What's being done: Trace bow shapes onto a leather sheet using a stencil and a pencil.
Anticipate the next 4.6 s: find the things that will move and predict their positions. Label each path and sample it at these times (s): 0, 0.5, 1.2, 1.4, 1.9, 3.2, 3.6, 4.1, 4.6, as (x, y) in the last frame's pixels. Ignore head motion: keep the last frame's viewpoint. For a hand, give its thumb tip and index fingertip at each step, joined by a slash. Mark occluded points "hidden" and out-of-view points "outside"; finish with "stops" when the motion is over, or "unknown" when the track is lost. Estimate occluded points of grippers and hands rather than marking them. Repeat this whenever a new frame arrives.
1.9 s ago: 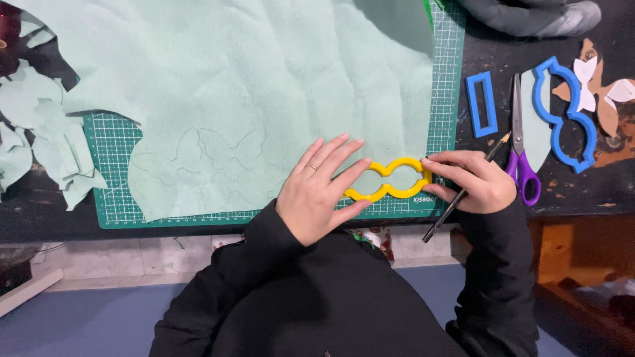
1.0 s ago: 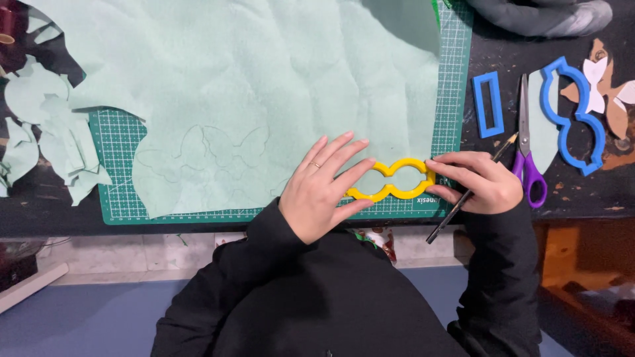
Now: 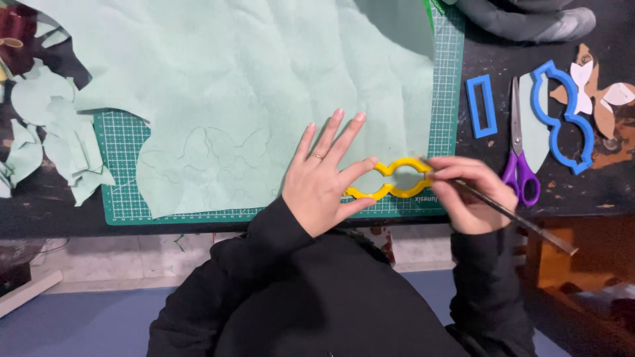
black pencil: (504, 211) (437, 203) (434, 185) (436, 180) (444, 155) (449, 177) (443, 175) (459, 207) (472, 193)
right hand: (443, 178)/(441, 177) (375, 182)/(390, 191) (373, 182)/(391, 177) (378, 178)/(396, 174) (391, 173)/(410, 168) (387, 170)/(407, 167) (381, 173)/(398, 169) (398, 175)/(416, 182) (411, 167)/(433, 171)

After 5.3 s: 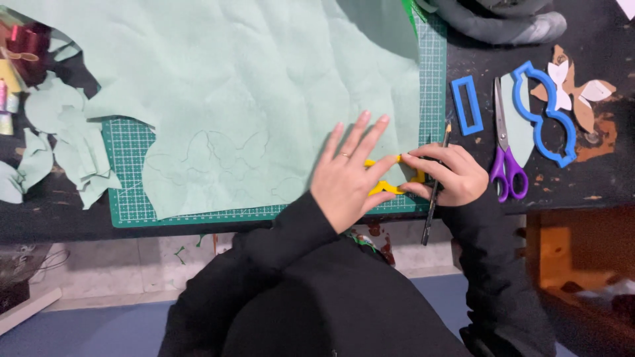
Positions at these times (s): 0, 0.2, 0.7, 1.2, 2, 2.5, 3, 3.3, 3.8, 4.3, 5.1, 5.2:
yellow bow stencil: (382, 178) (382, 178) (384, 179) (384, 179) (383, 179) (383, 179) (383, 179) (383, 178) (383, 178) (385, 178) (316, 161) (303, 164)
black pencil: (437, 181) (438, 182) (502, 188) (466, 181) (482, 200) (485, 183) (468, 179) (474, 142) (476, 122) (457, 180) (393, 176) (382, 179)
left hand: (392, 199)/(391, 159) (396, 194)/(397, 157) (394, 195)/(396, 160) (393, 195)/(395, 159) (392, 196)/(394, 159) (392, 195)/(393, 158) (393, 193)/(394, 158) (394, 192)/(394, 157) (392, 194)/(393, 158) (347, 235)/(347, 190) (266, 188)/(246, 162) (275, 190)/(253, 148)
right hand: (401, 183)/(407, 152) (404, 184)/(409, 153) (454, 165)/(456, 161) (414, 171)/(437, 168) (431, 171)/(453, 174) (427, 169)/(449, 170) (415, 172)/(434, 171) (427, 158)/(445, 152) (429, 152)/(446, 142) (423, 186)/(425, 155) (357, 172)/(365, 146) (348, 176)/(354, 148)

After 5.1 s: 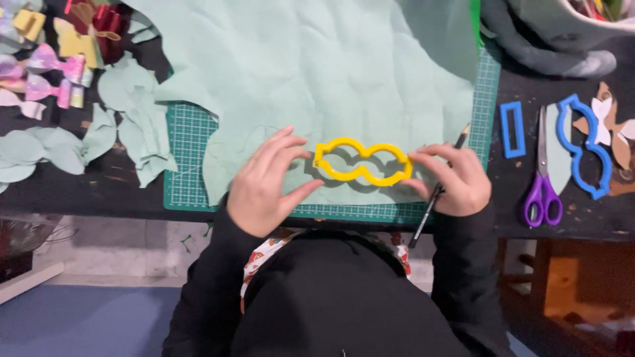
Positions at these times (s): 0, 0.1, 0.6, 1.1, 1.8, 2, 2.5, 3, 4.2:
yellow bow stencil: (363, 163) (354, 163) (348, 170) (351, 167) (350, 167) (350, 167) (352, 169) (352, 172) (353, 166)
black pencil: (440, 185) (428, 187) (421, 184) stops
left hand: (317, 182)/(303, 155) (325, 185)/(311, 143) (333, 190)/(325, 149) (331, 186)/(328, 144) (330, 185)/(326, 145) (331, 184)/(325, 145) (333, 186)/(328, 148) (334, 189)/(328, 150) (333, 185)/(329, 143)
right hand: (402, 178)/(416, 153) (392, 180)/(405, 154) (389, 183)/(394, 154) (389, 179)/(395, 154) (390, 179)/(393, 154) (389, 179)/(394, 154) (392, 180)/(395, 156) (391, 186)/(395, 159) (392, 179)/(395, 156)

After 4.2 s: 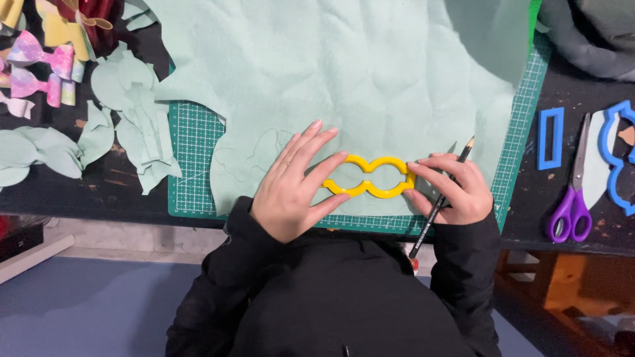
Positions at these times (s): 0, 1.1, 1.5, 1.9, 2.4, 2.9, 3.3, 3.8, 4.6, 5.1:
yellow bow stencil: (367, 177) (368, 180) (366, 179) (361, 175) (359, 166) (359, 168) (363, 174) (367, 175) (358, 175) (360, 174)
black pencil: (442, 197) (466, 176) (448, 180) (422, 192) (417, 191) (424, 173) (437, 130) (445, 130) (425, 179) (423, 200)
right hand: (409, 189)/(415, 166) (393, 178)/(410, 168) (381, 169)/(402, 166) (358, 175)/(379, 170) (350, 172)/(368, 169) (359, 171)/(376, 169) (378, 159)/(396, 155) (387, 154)/(407, 150) (366, 168)/(385, 164) (366, 167)/(385, 169)

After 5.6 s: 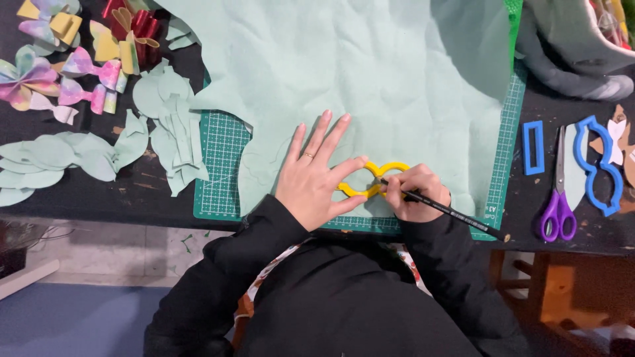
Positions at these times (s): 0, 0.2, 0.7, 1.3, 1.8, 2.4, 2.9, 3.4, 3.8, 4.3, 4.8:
black pencil: (443, 208) (450, 204) (439, 196) (428, 198) (497, 199) (452, 190) (463, 210) (476, 210) (476, 197) (453, 191) (464, 146)
left hand: (361, 199)/(362, 163) (363, 198)/(362, 163) (364, 199)/(363, 162) (389, 204)/(395, 167) (389, 202)/(394, 167) stops
right hand: (389, 178)/(407, 182) (394, 176)/(415, 178) (408, 183)/(414, 160) (394, 201)/(404, 165) (451, 178)/(446, 170) (398, 178)/(420, 175) (411, 176)/(429, 181) (421, 178)/(439, 184) (420, 174)/(437, 183) (396, 180)/(413, 179) (411, 167)/(429, 166)

